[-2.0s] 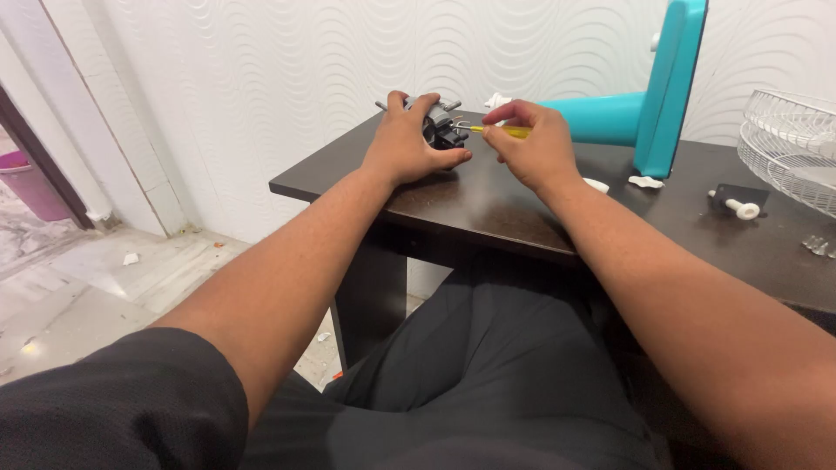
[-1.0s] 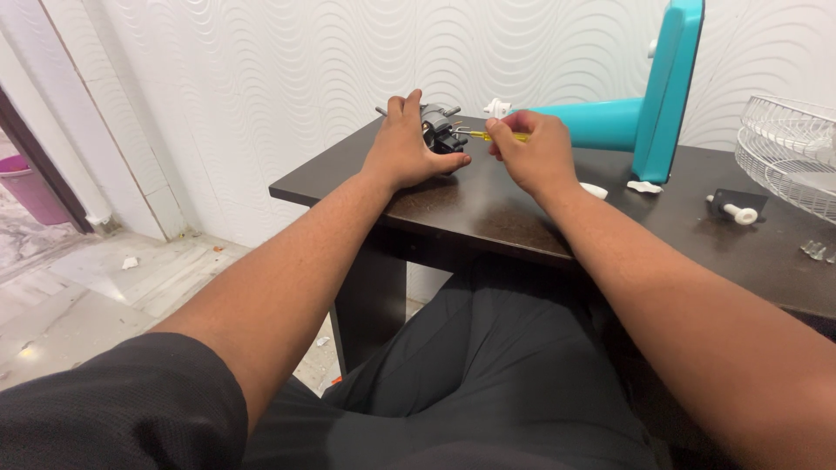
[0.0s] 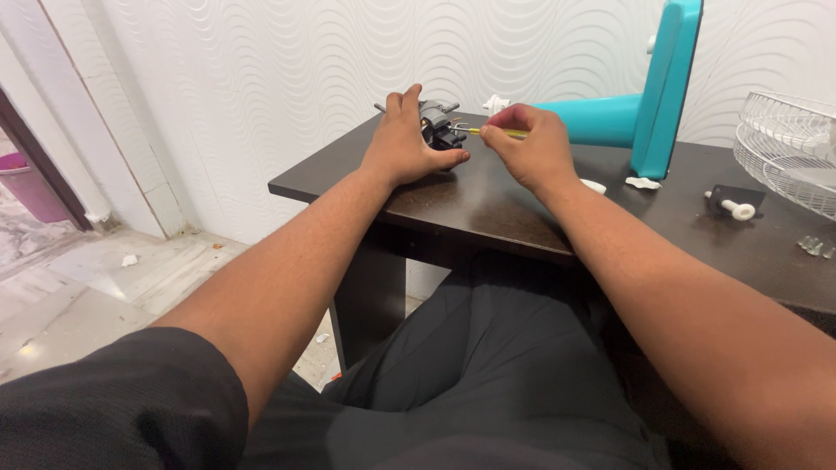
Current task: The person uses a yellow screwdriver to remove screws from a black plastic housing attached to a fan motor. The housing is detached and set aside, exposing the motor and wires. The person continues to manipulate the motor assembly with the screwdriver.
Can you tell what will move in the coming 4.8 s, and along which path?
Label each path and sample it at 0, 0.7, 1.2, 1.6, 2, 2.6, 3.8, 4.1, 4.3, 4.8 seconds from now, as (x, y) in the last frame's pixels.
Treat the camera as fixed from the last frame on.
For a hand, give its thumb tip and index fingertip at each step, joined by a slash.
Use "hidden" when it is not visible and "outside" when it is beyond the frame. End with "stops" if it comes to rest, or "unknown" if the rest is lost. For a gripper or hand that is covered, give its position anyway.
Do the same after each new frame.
yellow screwdriver: (494, 132) (496, 131) (502, 144) (494, 161) (489, 170) stops
left hand: (463, 163)/(413, 85) (464, 161)/(414, 82) (464, 161)/(415, 82) (464, 164)/(419, 81) (466, 167)/(425, 79) (469, 171)/(447, 78) stops
right hand: (485, 129)/(490, 128) (484, 134)/(488, 128) (498, 139)/(508, 140) (490, 167)/(504, 163) (488, 139)/(499, 139) (469, 139)/(477, 138) (470, 138)/(477, 143) stops

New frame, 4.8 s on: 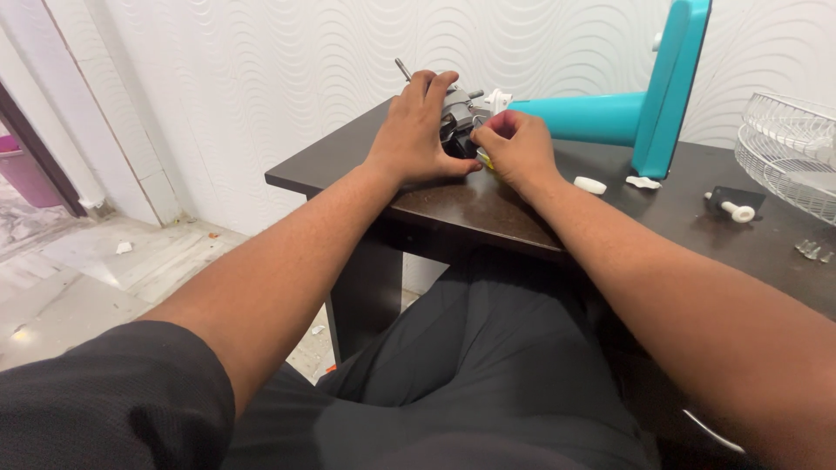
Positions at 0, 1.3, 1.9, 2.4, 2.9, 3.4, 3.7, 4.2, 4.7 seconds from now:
fan motor with black plastic housing: (451, 116) (449, 126) (442, 121) (443, 122) (444, 123) (442, 124) (440, 124) (440, 124) (431, 122)
small metal screw: hidden hidden hidden outside (835, 261) (833, 258) (821, 255) stops
left hand: (471, 168)/(452, 74) (473, 165)/(443, 79) (468, 163)/(435, 80) (468, 164)/(436, 82) (470, 166)/(433, 83) (469, 166)/(433, 84) (467, 165)/(431, 85) (469, 162)/(430, 86) (464, 146)/(421, 85)
right hand: (476, 133)/(486, 137) (531, 146)/(537, 137) (829, 238)/outside outside outside outside outside/(834, 257) outside/(829, 258) outside

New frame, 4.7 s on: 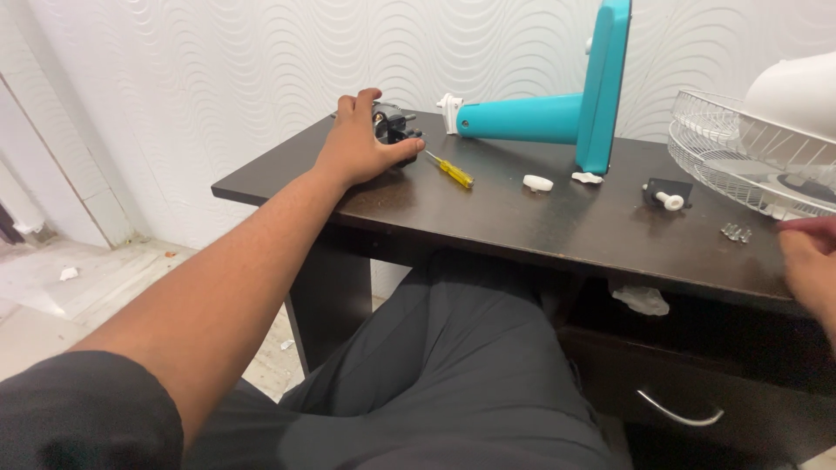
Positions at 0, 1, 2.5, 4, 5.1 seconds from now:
yellow screwdriver: (451, 168) (446, 160) (431, 133) (432, 131) (437, 137)
left hand: (420, 150)/(374, 92) (406, 133)/(360, 95) (381, 110)/(360, 97) (394, 134)/(347, 99) (404, 138)/(353, 98)
right hand: (786, 232)/(784, 232) (447, 161)/(459, 162) (417, 140)/(412, 133) (434, 123)/(434, 133) (438, 126)/(440, 137)

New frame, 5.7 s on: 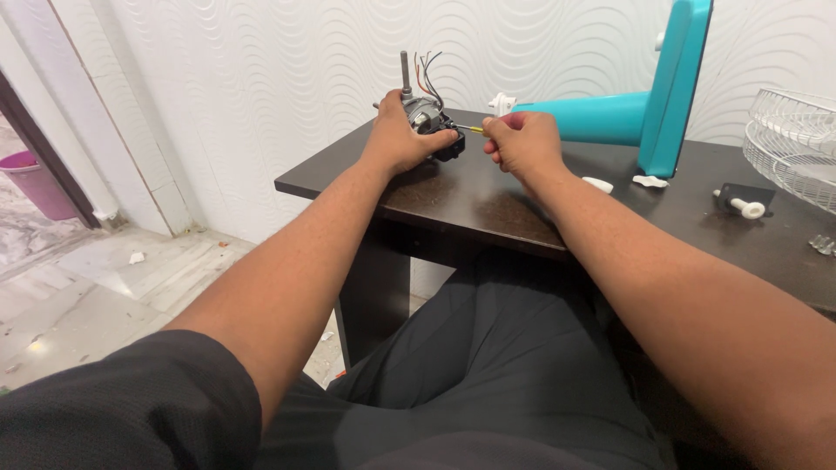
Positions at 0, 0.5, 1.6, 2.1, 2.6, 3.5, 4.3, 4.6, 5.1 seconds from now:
yellow screwdriver: (483, 131) (481, 134) (481, 133) (488, 128) (491, 132) (483, 140) (484, 138) (482, 141) (491, 160)
left hand: (454, 138)/(401, 90) (453, 139)/(404, 93) (451, 139)/(402, 90) (450, 137)/(403, 90) (451, 137)/(403, 90) (452, 140)/(403, 89) (453, 140)/(402, 88) (453, 142)/(407, 88) (456, 148)/(417, 81)
right hand: (485, 121)/(487, 133) (477, 131)/(484, 133) (474, 136)/(482, 132) (478, 133)/(492, 132) (480, 139)/(491, 135) (497, 127)/(487, 132) (482, 140)/(488, 136) (484, 133)/(485, 138) (493, 158)/(493, 155)

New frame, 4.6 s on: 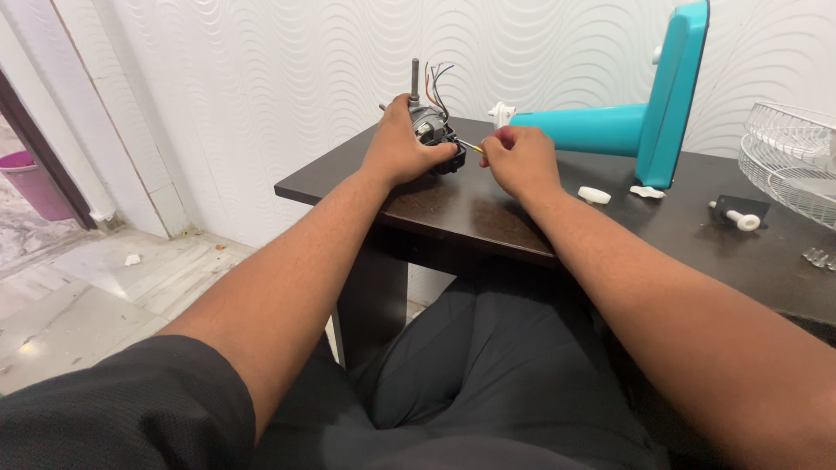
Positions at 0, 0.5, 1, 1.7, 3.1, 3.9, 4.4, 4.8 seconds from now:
fan motor with black plastic housing: (432, 131) (436, 131) (445, 135) (451, 135) (454, 140) (454, 139) (435, 127) (431, 125)
yellow screwdriver: (482, 151) (490, 170) (493, 177) (493, 177) (493, 177) (493, 177) (488, 169) (489, 127)
left hand: (452, 150)/(407, 97) (456, 157)/(417, 90) (464, 166)/(431, 89) (471, 186)/(434, 90) (470, 189)/(438, 90) (475, 188)/(433, 92) (464, 164)/(405, 91) (459, 167)/(400, 90)
right hand: (483, 142)/(484, 147) (492, 167)/(492, 163) (477, 149)/(481, 149) (478, 145)/(487, 149) (483, 148)/(489, 152) (488, 139)/(489, 150) (492, 173)/(511, 174) (500, 129)/(503, 136)

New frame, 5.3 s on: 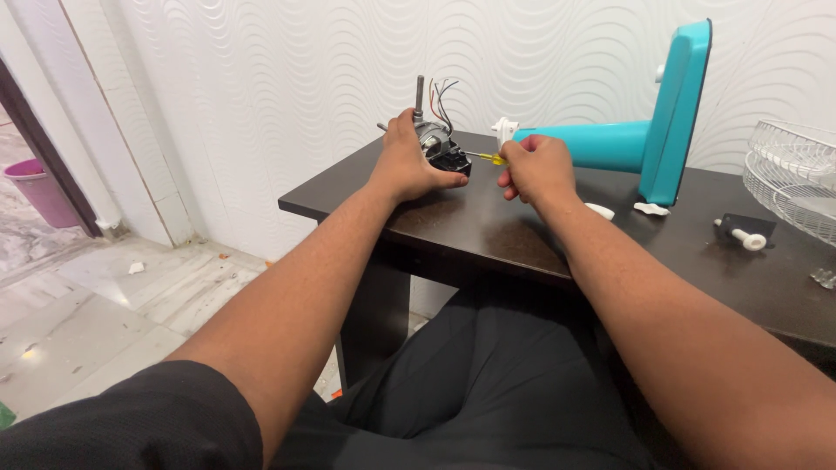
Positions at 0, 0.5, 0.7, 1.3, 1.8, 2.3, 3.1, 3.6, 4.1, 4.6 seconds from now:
fan motor with black plastic housing: (435, 144) (435, 143) (436, 145) (435, 144) (435, 143) (434, 144) (441, 149) (455, 152) stops
yellow screwdriver: (494, 158) (494, 158) (494, 158) (494, 155) (492, 154) (496, 159) (498, 177) (489, 192) stops
left hand: (463, 184)/(405, 108) (462, 184)/(405, 108) (463, 183)/(405, 109) (463, 184)/(404, 109) (462, 182)/(404, 108) (462, 184)/(403, 109) (465, 191)/(417, 105) (468, 199)/(438, 106) (467, 199)/(452, 103) (468, 201)/(454, 102)
right hand: (506, 149)/(508, 159) (503, 150)/(507, 159) (499, 150)/(505, 156) (501, 145)/(501, 151) (498, 146)/(502, 154) (507, 140)/(504, 160) (503, 168)/(511, 168) (481, 163)/(490, 166) stops

